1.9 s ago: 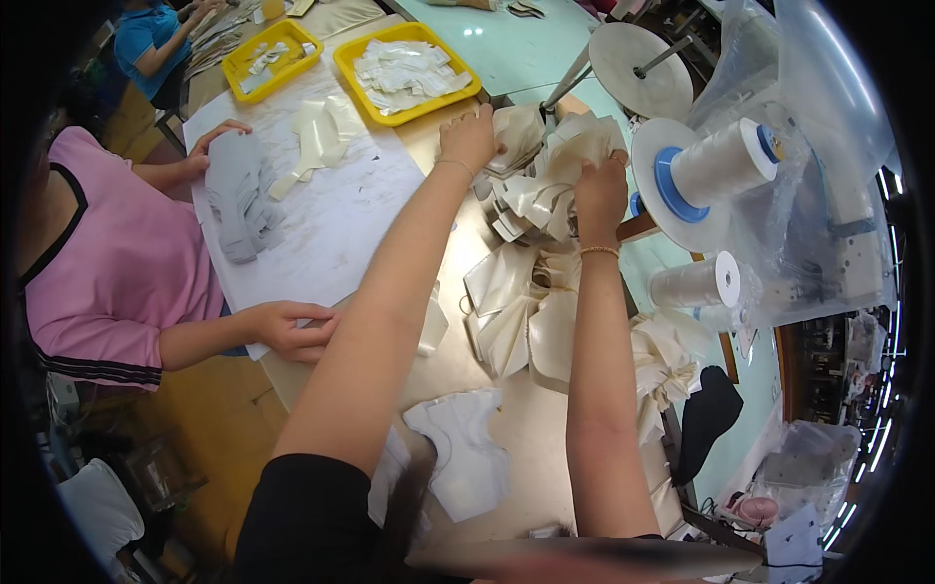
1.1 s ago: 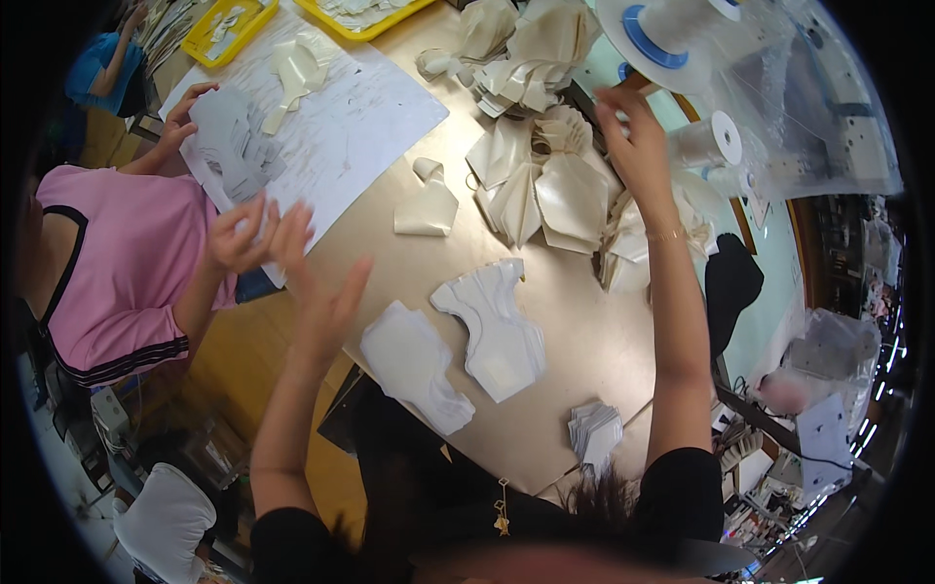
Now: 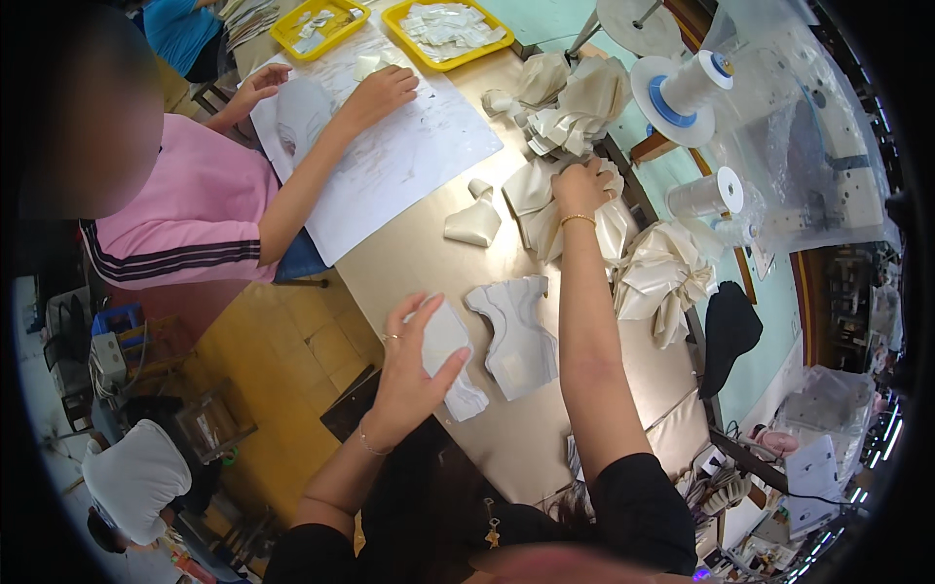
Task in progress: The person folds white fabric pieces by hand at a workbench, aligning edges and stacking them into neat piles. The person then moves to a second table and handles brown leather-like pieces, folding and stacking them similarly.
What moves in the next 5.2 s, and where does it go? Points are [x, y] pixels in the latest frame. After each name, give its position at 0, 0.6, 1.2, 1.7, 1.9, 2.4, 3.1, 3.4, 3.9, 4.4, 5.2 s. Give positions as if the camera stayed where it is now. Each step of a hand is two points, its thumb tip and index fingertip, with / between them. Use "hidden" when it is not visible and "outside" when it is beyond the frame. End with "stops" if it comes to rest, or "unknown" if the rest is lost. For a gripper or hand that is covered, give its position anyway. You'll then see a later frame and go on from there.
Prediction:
cream shoe-upper fabric piece: [606, 219] [537, 177] [390, 289] [405, 334] [395, 342] [382, 345] [374, 343] [370, 335] [369, 342] [381, 331] [408, 134]
cream shoe-upper fabric piece: hidden hidden hidden [429, 319] [419, 320] [405, 318] [396, 319] [396, 316] [394, 320] [415, 320] [562, 246]
left hand: [465, 354]/[440, 297] [382, 300]/[359, 264] [378, 298]/[374, 270] [437, 384]/[418, 326] [432, 384]/[408, 328] [413, 383]/[407, 341] [393, 370]/[390, 334] [395, 370]/[382, 333] [388, 370]/[378, 340] [373, 334]/[365, 305] [455, 148]/[454, 113]
right hand: [555, 176]/[573, 175] [549, 163]/[569, 168] [463, 314]/[445, 310] [409, 372]/[432, 333] [418, 365]/[429, 346] [403, 352]/[407, 347] [406, 352]/[401, 340] [397, 360]/[398, 346] [401, 356]/[405, 351] [423, 333]/[427, 331] [592, 260]/[596, 262]

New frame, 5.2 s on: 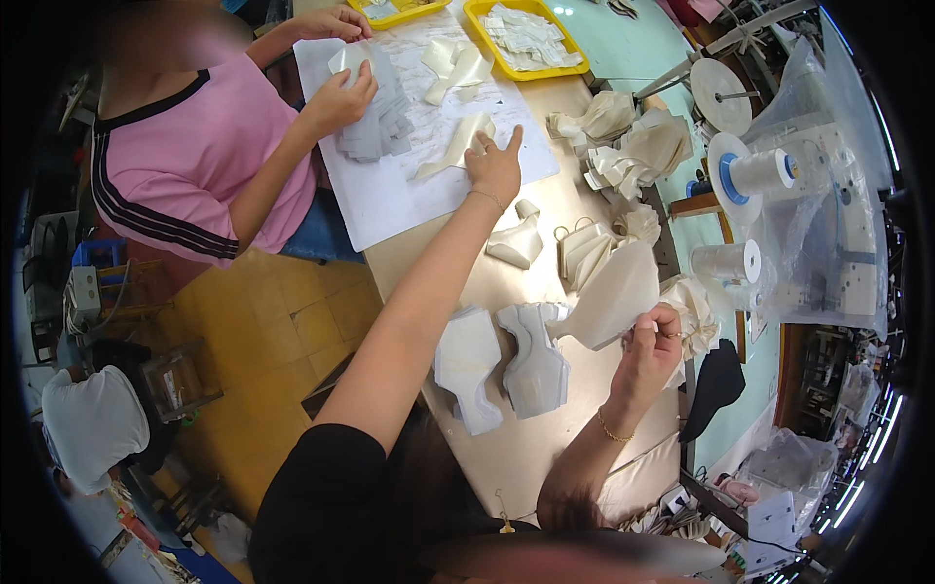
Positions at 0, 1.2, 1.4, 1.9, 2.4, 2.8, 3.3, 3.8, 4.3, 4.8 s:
cream shoe-upper fabric piece: [617, 295] [587, 459] [570, 483] [501, 482] [487, 440] [416, 329] [453, 299] [520, 142] stops
cream shoe-upper fabric piece: [514, 242] [514, 242] [514, 242] [514, 242] [514, 242] [514, 242] [514, 242] [514, 242] [515, 252] [496, 189]
left hand: [509, 166]/[516, 130] [511, 377]/[555, 352] [512, 402]/[535, 370] [491, 393]/[497, 382] [467, 369]/[473, 360] [348, 290]/[350, 295] [415, 277]/[411, 259] [461, 260]/[450, 227] [508, 243]/[494, 238] [469, 167]/[451, 147]
right hand: [641, 314]/[643, 316] [544, 396]/[545, 392] [533, 409]/[536, 406] [510, 407]/[514, 408] [517, 367]/[525, 381] [706, 369]/[708, 375] [470, 296]/[471, 255] [524, 152]/[544, 153] [516, 235]/[507, 202] [515, 199]/[525, 167]

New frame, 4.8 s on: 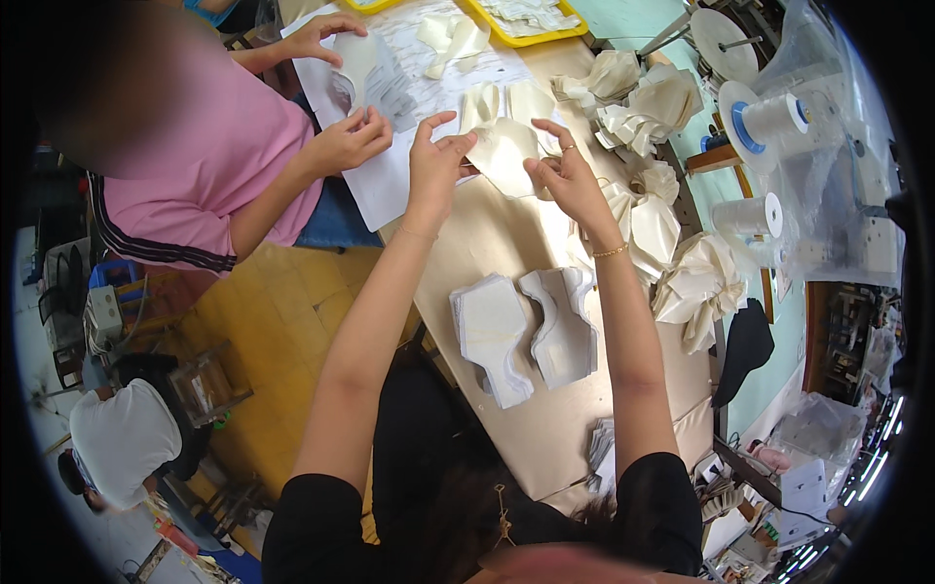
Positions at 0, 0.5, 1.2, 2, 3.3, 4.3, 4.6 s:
cream shoe-upper fabric piece: [505, 155] [518, 133] [531, 113] stops
cream shoe-upper fabric piece: hidden hidden hidden [647, 237] [663, 351] [530, 382] [505, 356]
left hand: [475, 135]/[455, 117] [466, 141]/[454, 124] [467, 209]/[447, 174] [630, 241]/[625, 239] [654, 332]/[649, 320] [534, 421]/[521, 370] [489, 378]/[490, 323]
right hand: [526, 163]/[533, 131] [530, 158]/[530, 111] [578, 138]/[596, 135] [656, 242]/[663, 249] [702, 334]/[693, 316] [568, 411]/[555, 400] [619, 392]/[606, 378]

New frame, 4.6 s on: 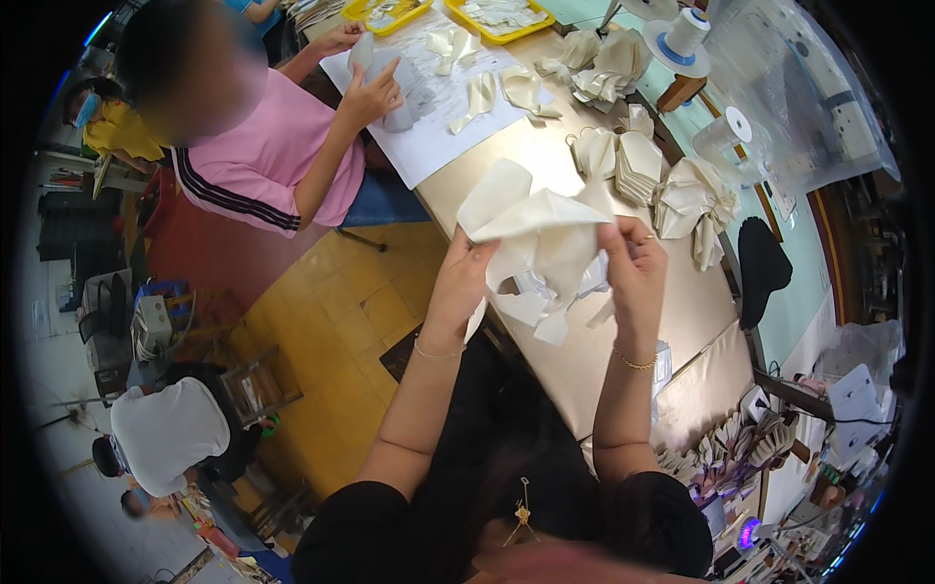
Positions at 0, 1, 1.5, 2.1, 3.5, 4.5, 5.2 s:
cream shoe-upper fabric piece: [511, 209] [532, 220] [519, 230] [498, 318] [518, 139] [482, 92] [522, 85]
cream shoe-upper fabric piece: [570, 241] [593, 226] [564, 237] [598, 311] [550, 206] [589, 236] [618, 261]
left hand: [502, 225]/[500, 197] [520, 242]/[516, 219] [529, 249]/[536, 222] [487, 327]/[502, 305] [505, 172]/[518, 131] [485, 114]/[497, 81] [527, 104]/[525, 86]
right hand: [604, 221]/[596, 223] [618, 216]/[619, 203] [568, 227]/[584, 225] [609, 289]/[614, 296] [558, 173]/[561, 176] [599, 216]/[597, 201] [628, 246]/[627, 236]

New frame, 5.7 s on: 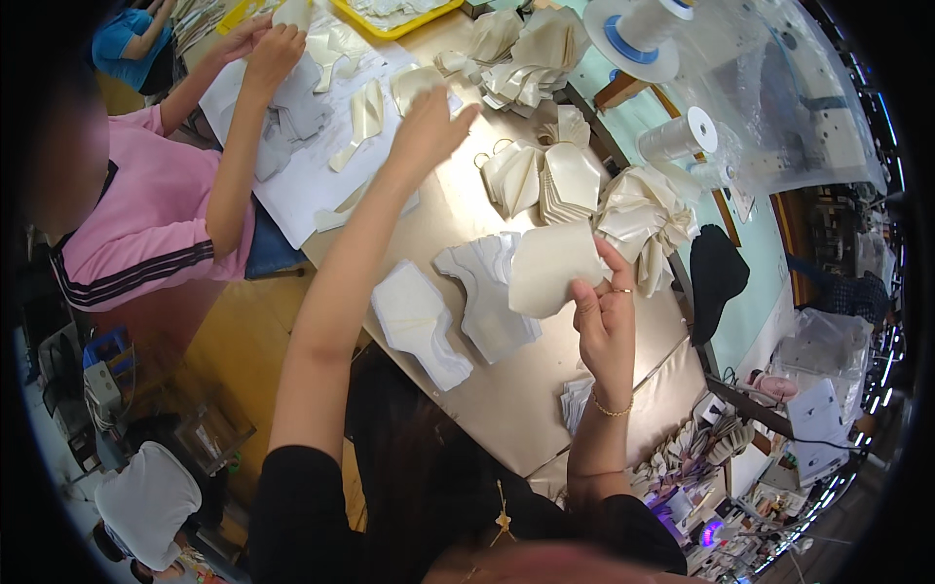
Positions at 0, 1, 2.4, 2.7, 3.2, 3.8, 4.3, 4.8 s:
cream shoe-upper fabric piece: [552, 267] [474, 372] [439, 359] [335, 334] [351, 333] [320, 182] [382, 101] [383, 105]
clear plastic backing film: hidden hidden [457, 391] [599, 345] hidden hidden [437, 173] [448, 180]
left hand: [484, 105]/[449, 82] [453, 405]/[460, 392] [418, 394]/[427, 384] [282, 355]/[294, 347] [354, 377]/[351, 363] [333, 208]/[325, 174] [373, 119]/[372, 92] [376, 119]/[373, 93]
right hand: [575, 281]/[584, 257] [474, 418]/[481, 412] [449, 383]/[465, 388] [626, 321]/[624, 328] [382, 369]/[375, 335] [380, 144]/[375, 136] [397, 129]/[403, 97] [420, 124]/[429, 102]

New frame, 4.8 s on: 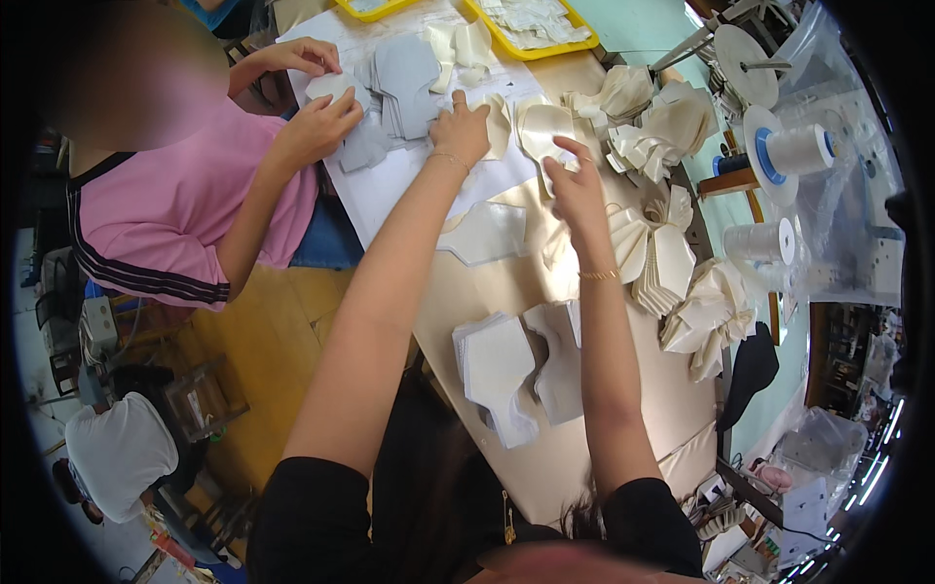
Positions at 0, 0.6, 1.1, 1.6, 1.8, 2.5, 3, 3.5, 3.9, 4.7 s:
stack of grey-white cut pieces: [558, 361] [558, 361] [558, 361] [558, 361] [558, 361] [558, 361] [562, 355] [589, 399] [600, 428] [617, 430]
clear plastic backing film: [557, 234] [643, 443] [689, 546] [512, 547] hidden hidden hidden hidden hidden hidden
left hand: [484, 140]/[486, 111] [414, 321]/[407, 295] [452, 437]/[451, 405] [478, 457]/[488, 427] [484, 488]/[501, 464] [473, 407]/[454, 383] [485, 353]/[465, 338] [485, 377]/[463, 348] [572, 422]/[611, 382] [581, 428]/[609, 393]
right hand: [545, 167]/[554, 144] [666, 393]/[655, 391] [723, 539]/[719, 529] [517, 545]/[521, 540] [518, 502]/[522, 497] [544, 525]/[543, 526] [564, 352]/[597, 351] [567, 416]/[596, 394] [584, 426]/[600, 401] [629, 408]/[640, 381]

